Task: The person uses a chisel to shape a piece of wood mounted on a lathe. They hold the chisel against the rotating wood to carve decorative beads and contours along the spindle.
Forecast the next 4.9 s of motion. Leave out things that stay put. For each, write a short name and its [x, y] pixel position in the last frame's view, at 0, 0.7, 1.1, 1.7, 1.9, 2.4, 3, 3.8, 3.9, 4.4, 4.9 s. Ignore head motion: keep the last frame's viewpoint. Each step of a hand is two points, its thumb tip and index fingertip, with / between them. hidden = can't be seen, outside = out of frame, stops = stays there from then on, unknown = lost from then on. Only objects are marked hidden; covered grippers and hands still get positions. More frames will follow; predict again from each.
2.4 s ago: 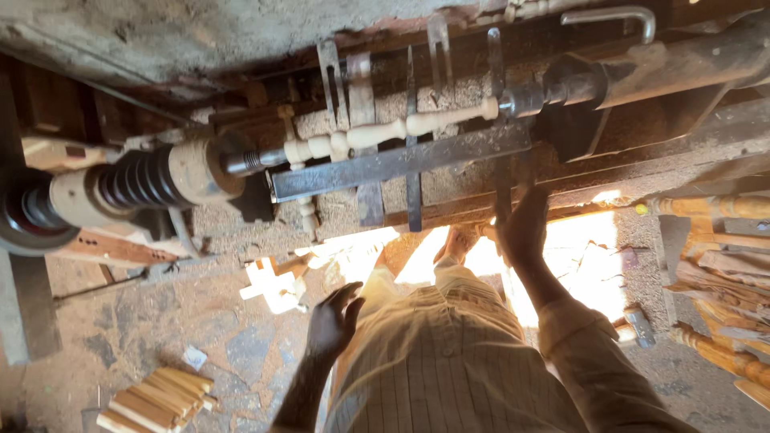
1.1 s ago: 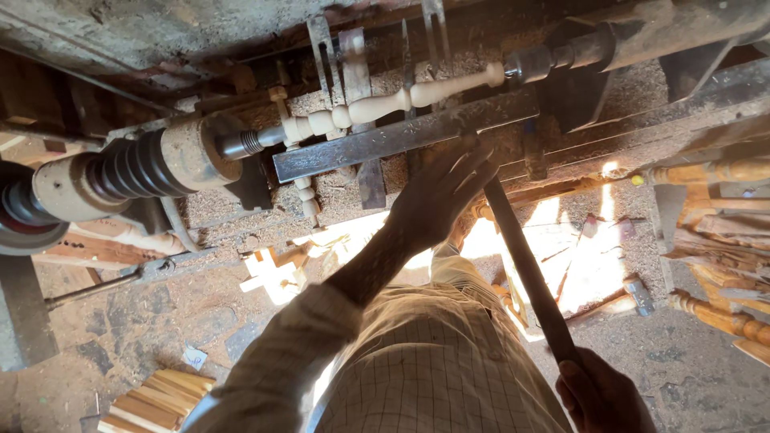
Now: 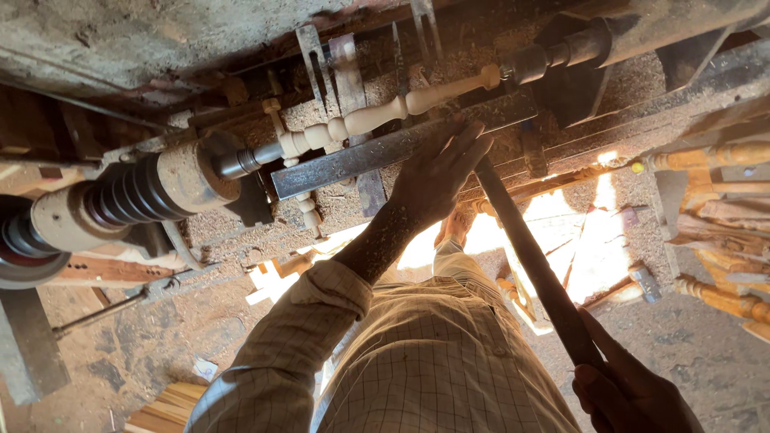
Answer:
long flat steel chisel: [537, 265] [543, 261] [571, 244] [574, 241] [573, 248] [552, 261] [549, 262] [593, 212] [597, 206] [605, 193] [608, 174]
left hand: [455, 164]/[485, 136] [468, 167]/[489, 137] [465, 160]/[484, 132] [475, 156]/[491, 127] [480, 157]/[499, 126] [484, 152]/[514, 125] [487, 152]/[510, 130] [474, 150]/[492, 118] [476, 143]/[493, 116] [472, 142]/[479, 112] [470, 142]/[470, 110]
right hand: [581, 375]/[588, 327] [590, 380]/[602, 330] [648, 343]/[640, 297] [650, 349]/[642, 297] [638, 361]/[641, 312] [586, 378]/[599, 332] [573, 385]/[594, 332] [683, 305]/[673, 260] [686, 292]/[668, 246] [695, 257]/[677, 218] [709, 226]/[673, 185]

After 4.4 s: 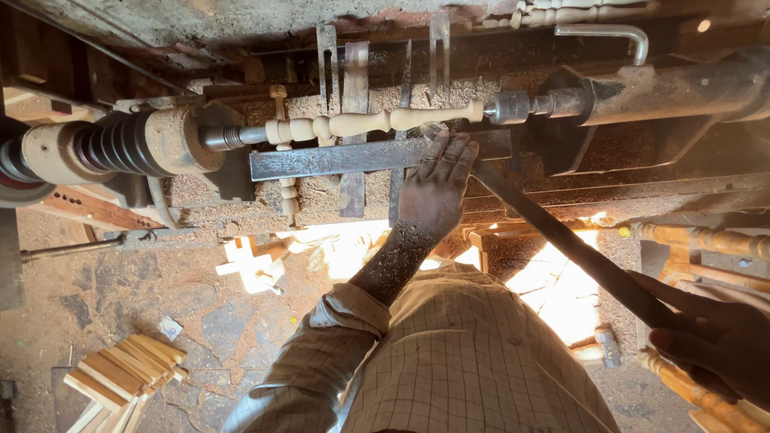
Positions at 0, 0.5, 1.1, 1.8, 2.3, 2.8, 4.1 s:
long flat steel chisel: [575, 248] [583, 231] [559, 244] [517, 287] [489, 302] [464, 304] [545, 275]
left hand: [459, 170]/[471, 143] [457, 169]/[462, 139] [453, 170]/[458, 143] [451, 184]/[466, 161] [462, 184]/[482, 160] [468, 180]/[491, 157] [459, 172]/[474, 154]
right hand: [648, 331]/[644, 289] [671, 304]/[648, 256] [641, 329]/[629, 286] [557, 410]/[572, 367] [486, 424]/[520, 383] [437, 400]/[480, 377] [597, 403]/[608, 345]

